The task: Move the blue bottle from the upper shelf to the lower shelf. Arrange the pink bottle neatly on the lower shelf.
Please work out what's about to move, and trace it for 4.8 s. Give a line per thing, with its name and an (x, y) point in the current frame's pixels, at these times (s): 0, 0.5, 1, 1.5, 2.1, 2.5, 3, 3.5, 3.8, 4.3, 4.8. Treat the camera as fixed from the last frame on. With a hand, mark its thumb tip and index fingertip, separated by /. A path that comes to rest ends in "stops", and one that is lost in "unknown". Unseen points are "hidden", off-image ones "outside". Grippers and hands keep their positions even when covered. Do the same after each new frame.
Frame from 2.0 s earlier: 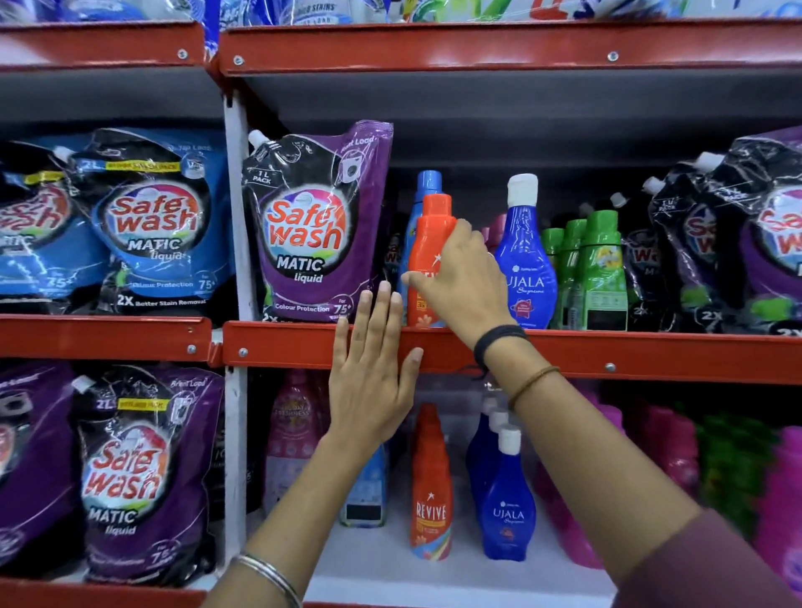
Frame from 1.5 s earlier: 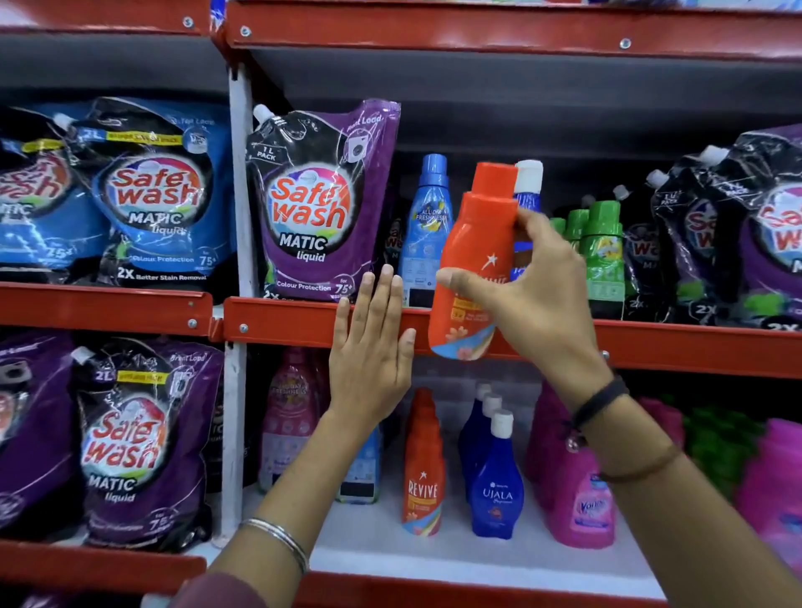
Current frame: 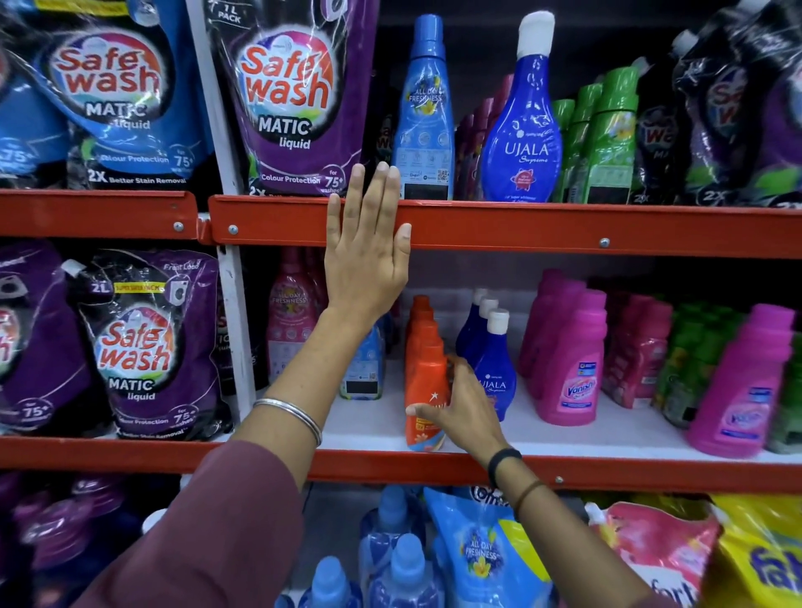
blue Ujala bottle with white cap: (523, 119) (523, 119) (520, 124) (581, 94) (553, 283) (523, 358) (498, 392) stops
pink Vanish bottle: (744, 384) (744, 384) (744, 384) (744, 384) (744, 384) (744, 384) (744, 384) (744, 384) (744, 384) (744, 381) (676, 361)
left hand: (399, 220)/(386, 168) (419, 216)/(400, 161) (443, 212)/(425, 160) (445, 211)/(426, 159) (443, 214)/(424, 162) (447, 200)/(427, 147) (443, 210)/(421, 159) (455, 217)/(447, 160) (528, 201)/(519, 138) (527, 202)/(521, 149) (526, 202)/(521, 152)
right hand: (404, 409)/(440, 359) (497, 252)/(530, 226) (475, 166)/(554, 121) (514, 138)/(611, 88) (504, 316)/(579, 268) (487, 386)/(546, 349) (467, 416)/(519, 382) (535, 392)/(581, 380) (695, 362)/(748, 360) (717, 373)/(773, 378) (648, 353)/(707, 349)

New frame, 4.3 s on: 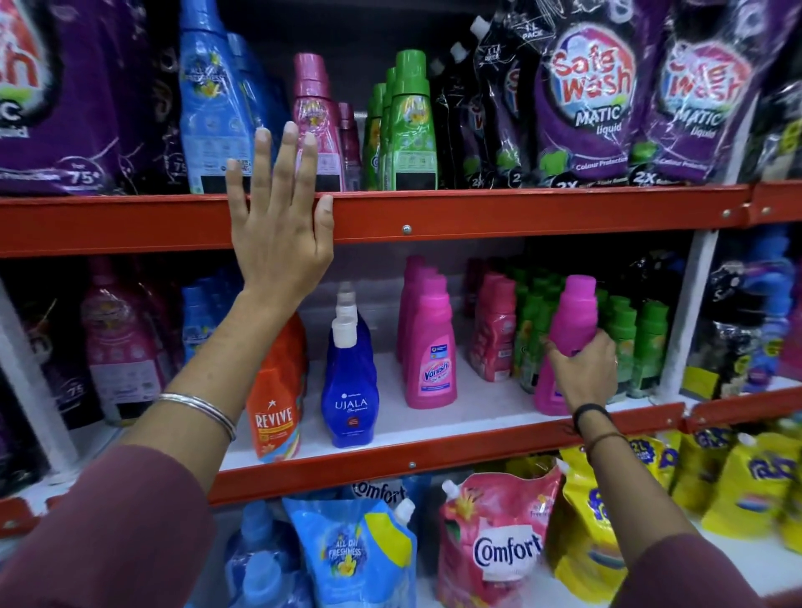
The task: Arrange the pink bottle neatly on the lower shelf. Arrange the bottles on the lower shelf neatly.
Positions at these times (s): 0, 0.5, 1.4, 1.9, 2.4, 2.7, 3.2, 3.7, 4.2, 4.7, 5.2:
pink Vanish bottle: (568, 346) (501, 336) (435, 361) (439, 363) stops
left hand: (321, 192)/(303, 134) (320, 192)/(306, 137) (323, 196)/(309, 145) (425, 335)/(422, 289) (426, 381)/(419, 361) (426, 373)/(420, 356) (424, 374)/(421, 355) (315, 392)/(322, 372) (313, 398)/(332, 370) (255, 427)/(262, 394) (209, 406)/(242, 383)
right hand: (547, 341)/(590, 340) (477, 332)/(529, 322) (406, 353)/(465, 344) (487, 363)/(476, 360) (484, 377)/(463, 379) (490, 378)/(465, 372) (492, 377)/(469, 373) (390, 388)/(379, 377) (404, 390)/(380, 385) (320, 425)/(309, 405) (299, 401)/(277, 397)

